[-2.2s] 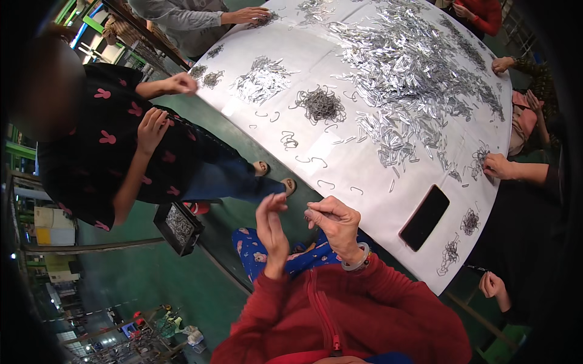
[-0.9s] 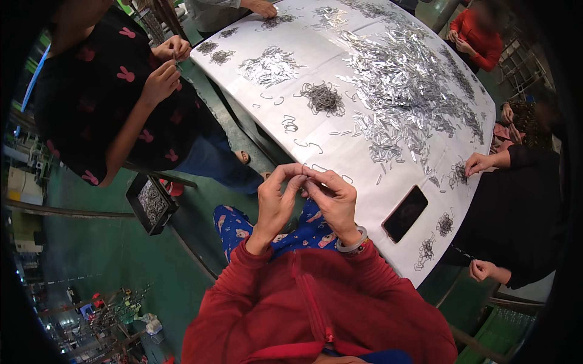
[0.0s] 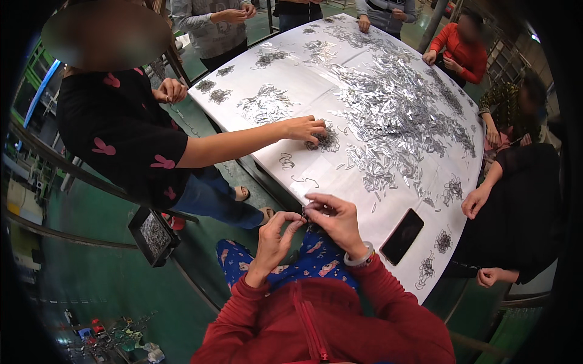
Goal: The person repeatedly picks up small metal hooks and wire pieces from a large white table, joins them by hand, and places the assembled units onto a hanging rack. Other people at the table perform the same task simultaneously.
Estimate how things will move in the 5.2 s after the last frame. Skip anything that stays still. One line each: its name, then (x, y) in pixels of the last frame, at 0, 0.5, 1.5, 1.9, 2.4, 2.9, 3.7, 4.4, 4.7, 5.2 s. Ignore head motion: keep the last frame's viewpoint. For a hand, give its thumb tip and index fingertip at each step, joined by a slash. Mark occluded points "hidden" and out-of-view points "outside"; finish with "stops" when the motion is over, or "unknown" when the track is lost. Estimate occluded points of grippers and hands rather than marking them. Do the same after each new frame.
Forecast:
chain of metal hooks and clips: (304, 217) (307, 221) (297, 214) (304, 209) (302, 225) (299, 236) (310, 229) (311, 222) (315, 217) (319, 224)
left hand: (299, 222)/(298, 218) (300, 227)/(295, 215) (327, 135)/(327, 134) (300, 219)/(302, 215) (296, 222)/(297, 220) (294, 230)/(295, 229) (305, 228)/(306, 225) (309, 232)/(307, 222) (291, 178)/(290, 172) (301, 137)/(299, 135)
right hand: (309, 213)/(306, 197) (312, 216)/(312, 210) (295, 222)/(293, 215) (308, 215)/(306, 207) (330, 214)/(329, 201) (376, 192)/(376, 189) (328, 187)/(324, 181) (315, 218)/(314, 208) (316, 218)/(315, 211) (322, 219)/(322, 213)

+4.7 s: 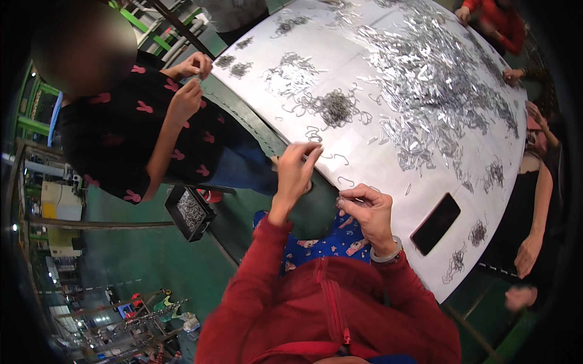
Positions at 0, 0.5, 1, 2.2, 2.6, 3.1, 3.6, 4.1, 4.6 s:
chain of metal hooks and clips: (340, 201) (343, 209) (325, 212) (315, 216) (321, 213) (330, 206) (326, 213) (321, 229) (317, 220)
left hand: (317, 155)/(316, 149) (330, 108)/(328, 105) (324, 169)/(322, 167) (312, 213)/(311, 211) (315, 211)/(314, 209) (323, 211)/(324, 208) (308, 173)/(304, 159) (357, 113)/(356, 112) (356, 123)/(357, 119)
right hand: (341, 202)/(340, 194) (347, 203)/(347, 197) (328, 207)/(328, 199) (407, 183)/(406, 181) (396, 181)/(395, 178) (333, 206)/(333, 195) (328, 214)/(326, 207) (323, 233)/(319, 224) (319, 228)/(315, 218)

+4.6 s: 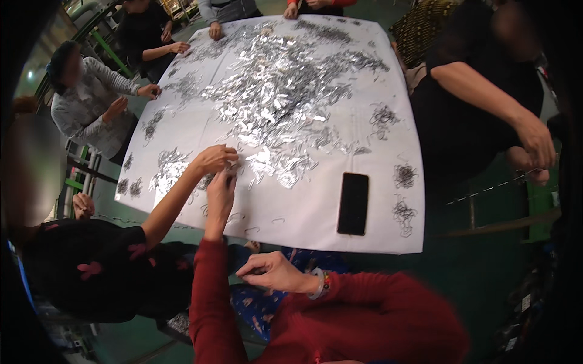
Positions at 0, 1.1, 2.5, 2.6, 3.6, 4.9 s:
chain of metal hooks and clips: (241, 276) (241, 265) (238, 279) (240, 282) (252, 260) (258, 272)
left hand: (233, 179)/(232, 176) (233, 268)/(229, 269) (232, 282)/(228, 282) (236, 282)/(232, 283) (252, 268)/(249, 267) (238, 177)/(238, 172)
right hand: (248, 280)/(239, 275) (299, 166)/(291, 159) (319, 150)/(322, 147) (313, 160)/(318, 158) (250, 248)/(248, 245) (264, 269)/(257, 266)

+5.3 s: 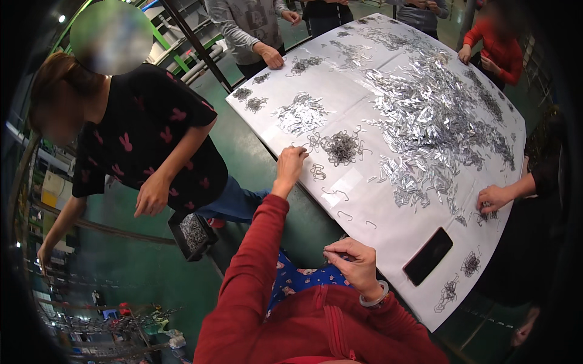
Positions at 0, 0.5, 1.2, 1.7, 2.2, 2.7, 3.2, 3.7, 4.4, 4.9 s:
chain of metal hooks and clips: (326, 254) (329, 238) (316, 234) (306, 231) (305, 237) (307, 235) (319, 232) (327, 238) (330, 232) (321, 225)
left hand: (307, 156)/(306, 152) (306, 168)/(305, 165) (318, 230)/(317, 224) (305, 230)/(302, 229) (304, 234)/(302, 232) (308, 236)/(307, 234) (316, 236)/(316, 233) (321, 240)/(322, 237) (325, 238)/(325, 235) (293, 200)/(287, 188)
right hand: (327, 255)/(326, 248) (331, 233)/(328, 227) (327, 228)/(323, 219) (411, 175)/(412, 172) (416, 188)/(410, 178) (421, 186)/(423, 183) (383, 186)/(379, 181) (338, 220)/(336, 211) (331, 225)/(330, 220) (322, 225)/(321, 217)

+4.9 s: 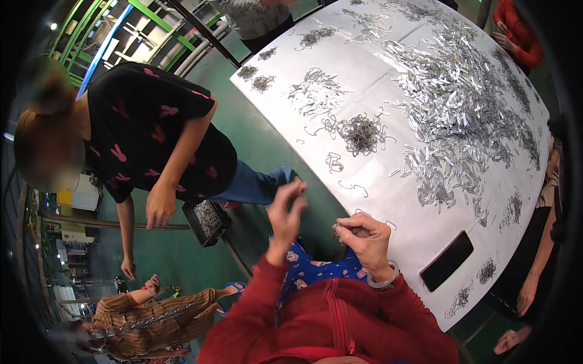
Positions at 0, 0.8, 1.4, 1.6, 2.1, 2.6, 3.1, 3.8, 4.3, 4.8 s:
chain of metal hooks and clips: (336, 229) (327, 222) (317, 231) (314, 234) (332, 224) (330, 225) (323, 232) (301, 260) (295, 277) (294, 298)
curved wire hook: hidden hidden hidden hidden hidden hidden hidden hidden (316, 112) (408, 231)
left hand: (306, 196)/(299, 183) (320, 225)/(318, 220) (313, 227)/(312, 225) (311, 229)/(310, 226) (329, 230)/(326, 227) (323, 229)/(321, 226) (294, 208)/(295, 197) (302, 112)/(302, 112) (314, 104)/(317, 102) (397, 229)/(403, 227)
right hand: (337, 230)/(336, 221) (330, 223)/(327, 214) (393, 168)/(385, 158) (399, 171)/(392, 164) (336, 221)/(334, 205) (334, 222)/(332, 212) (326, 230)/(326, 221) (306, 265)/(303, 257) (301, 281)/(297, 275) (302, 302)/(298, 296)

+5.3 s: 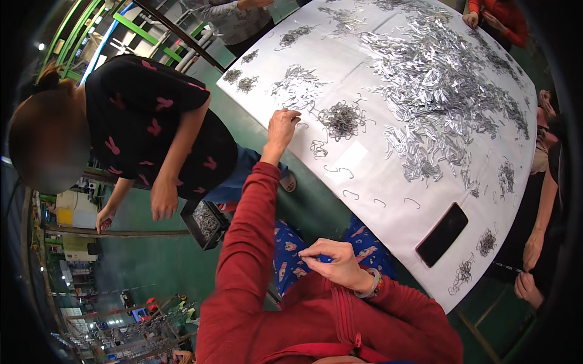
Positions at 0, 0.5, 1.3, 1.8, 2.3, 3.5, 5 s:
chain of metal hooks and clips: (302, 257) (305, 222) (311, 219) (314, 220) (327, 208) (318, 239) (306, 256)
left hand: (297, 118)/(298, 114) (298, 173)/(301, 171) (300, 214)/(298, 211) (310, 217)/(308, 215) (327, 215)/(323, 211) (324, 136)/(322, 137) (332, 141)/(327, 140)
right hand: (308, 259)/(302, 254) (309, 225)/(304, 217) (399, 155)/(395, 147) (399, 159)/(396, 154) (331, 210)/(330, 199) (325, 241)/(320, 236) (314, 260)/(310, 254)

